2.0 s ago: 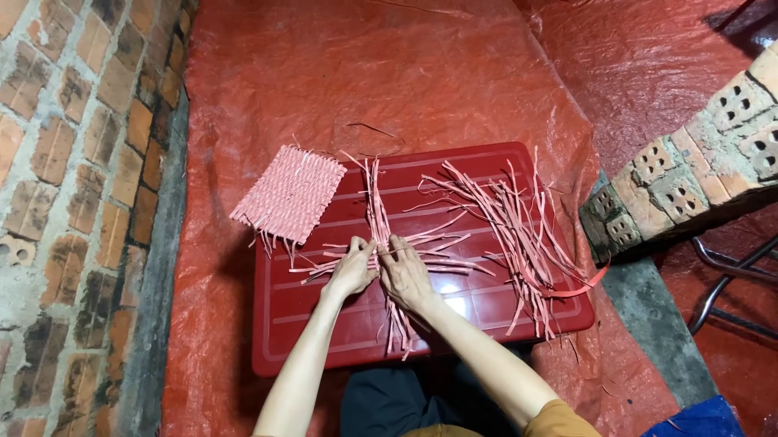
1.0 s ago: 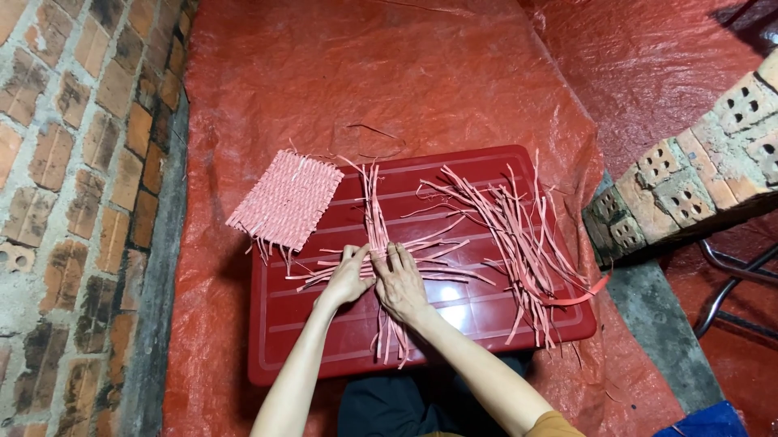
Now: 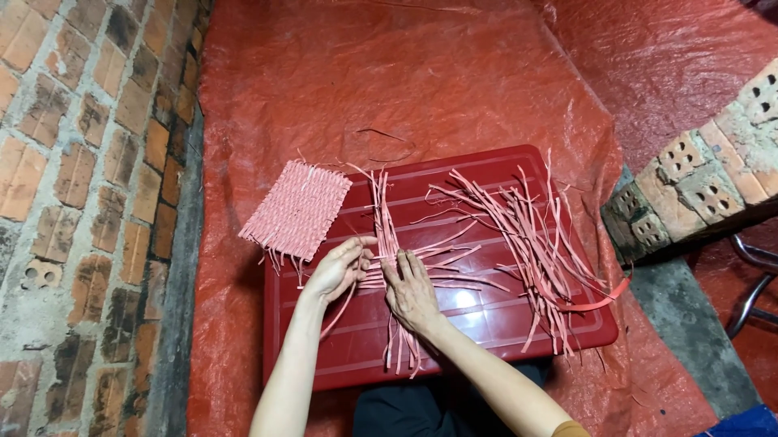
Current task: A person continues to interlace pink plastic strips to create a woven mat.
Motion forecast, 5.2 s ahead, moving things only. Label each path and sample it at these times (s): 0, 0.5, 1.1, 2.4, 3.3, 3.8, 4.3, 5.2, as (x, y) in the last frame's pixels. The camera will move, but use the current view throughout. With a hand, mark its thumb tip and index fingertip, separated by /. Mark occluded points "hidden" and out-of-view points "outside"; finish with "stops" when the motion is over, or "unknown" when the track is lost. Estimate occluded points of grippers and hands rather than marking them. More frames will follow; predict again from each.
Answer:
pink plastic strip: (361, 255) (354, 251) (371, 247) (370, 250) (369, 256) (368, 246) (376, 240) (374, 239)
left hand: (361, 249)/(376, 239) (356, 252)/(362, 233) (382, 231)/(378, 225) (385, 229)/(383, 232) (378, 233)/(385, 228) (375, 233)/(384, 231) (382, 205)/(398, 227) (391, 232)/(392, 240)

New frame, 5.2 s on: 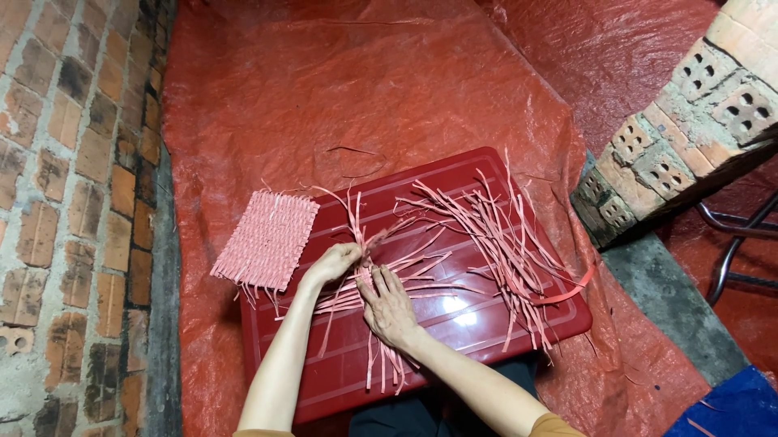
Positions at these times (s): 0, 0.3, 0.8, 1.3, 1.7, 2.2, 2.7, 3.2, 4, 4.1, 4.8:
left hand: (361, 253)/(364, 261) (347, 253)/(351, 251) (349, 269)/(358, 260) (352, 262)/(359, 260) (354, 265)/(359, 262) (349, 267)/(358, 247) (352, 268)/(353, 237) (353, 266)/(357, 231) (331, 264)/(342, 263) (325, 263)/(336, 264) (335, 273)/(333, 274)

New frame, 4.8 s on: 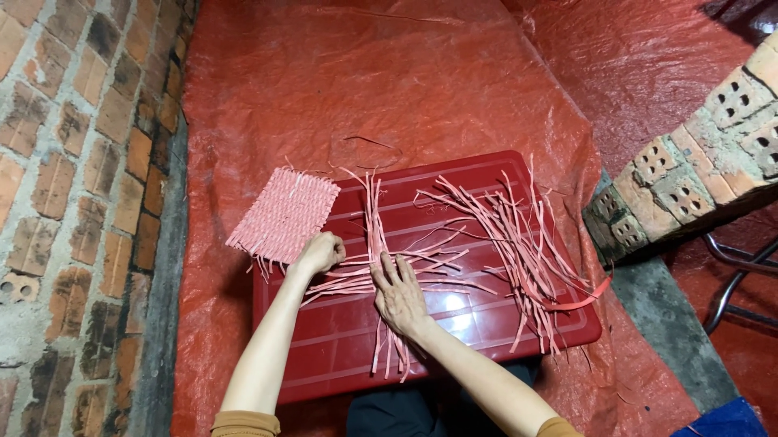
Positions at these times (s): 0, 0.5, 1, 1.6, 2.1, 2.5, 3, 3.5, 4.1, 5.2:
left hand: (345, 257)/(343, 258) (349, 257)/(351, 259) (352, 254)/(356, 256) (373, 290)/(369, 261) (373, 285)/(367, 259) (373, 288)/(367, 261) (369, 288)/(368, 264) (367, 288)/(370, 270) (371, 286)/(374, 262) (390, 287)/(388, 264)
right hand: (380, 292)/(371, 268) (380, 292)/(370, 267) (380, 293)/(371, 269) (378, 294)/(371, 272) (377, 294)/(369, 269) (378, 293)/(369, 268) (377, 292)/(373, 264) (378, 292)/(374, 264) (377, 295)/(371, 266) (405, 266)/(388, 238)

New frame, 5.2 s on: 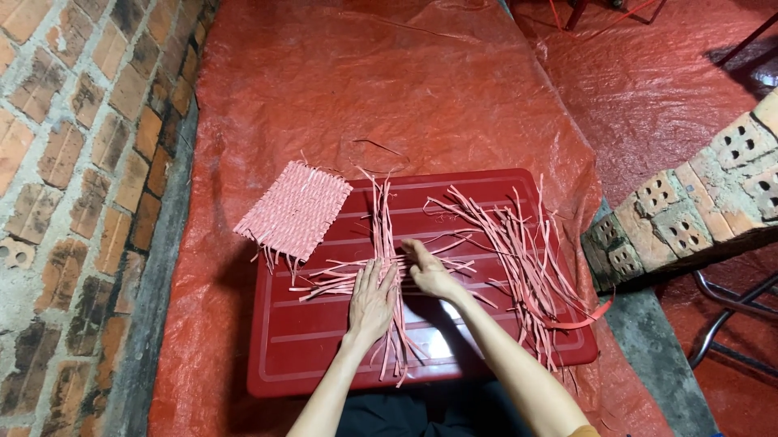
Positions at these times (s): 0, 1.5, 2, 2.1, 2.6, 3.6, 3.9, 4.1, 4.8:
right hand: (413, 269)/(398, 241) (391, 246)/(398, 239) (390, 241)/(396, 234) (388, 237)/(399, 229) (381, 236)/(397, 230) (398, 246)/(396, 243) (412, 248)/(401, 247) (405, 255)/(395, 252) (404, 246)/(401, 248)

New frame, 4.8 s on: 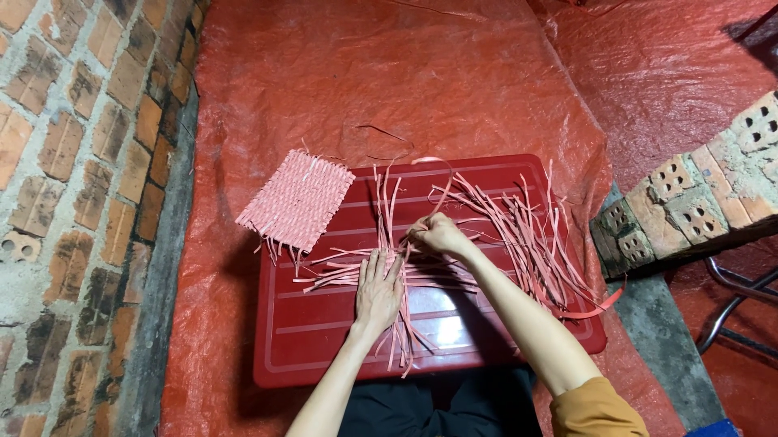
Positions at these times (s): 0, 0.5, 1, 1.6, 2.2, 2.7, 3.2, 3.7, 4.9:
right hand: (411, 236)/(408, 239) (421, 245)/(417, 242) (402, 260)/(404, 245) (400, 255)/(399, 244) (394, 245)/(396, 240) (411, 245)/(408, 242) (407, 263)/(404, 260) (408, 282)/(396, 253) (408, 260)/(406, 257)

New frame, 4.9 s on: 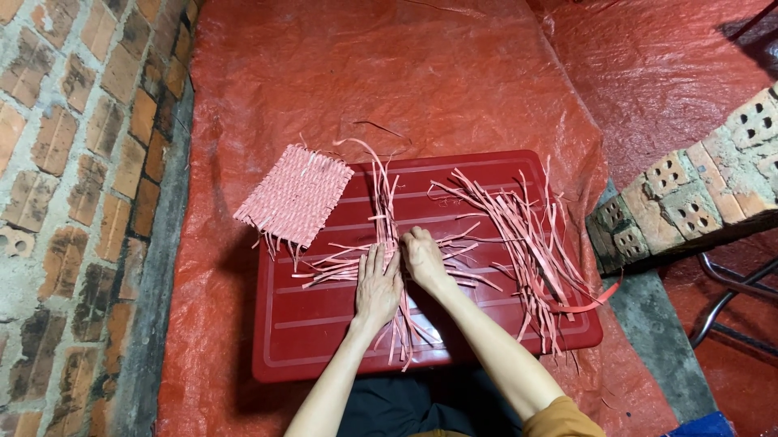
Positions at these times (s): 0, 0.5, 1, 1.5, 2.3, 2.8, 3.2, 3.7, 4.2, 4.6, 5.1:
left hand: (399, 275)/(399, 253) (398, 274)/(398, 252) (398, 273)/(396, 252) (397, 275)/(395, 257) (380, 264)/(383, 244) (354, 269)/(362, 253) (338, 281)/(347, 270) (313, 300)/(321, 291) stops
right hand: (406, 250)/(404, 247) (401, 250)/(402, 248) (404, 252)/(400, 242) (402, 260)/(392, 246) (417, 241)/(404, 232) (472, 247)/(466, 233) (442, 260)/(447, 256) (444, 235)/(443, 233) (440, 231)/(437, 224) (438, 226)/(435, 228) (454, 231)/(448, 228)

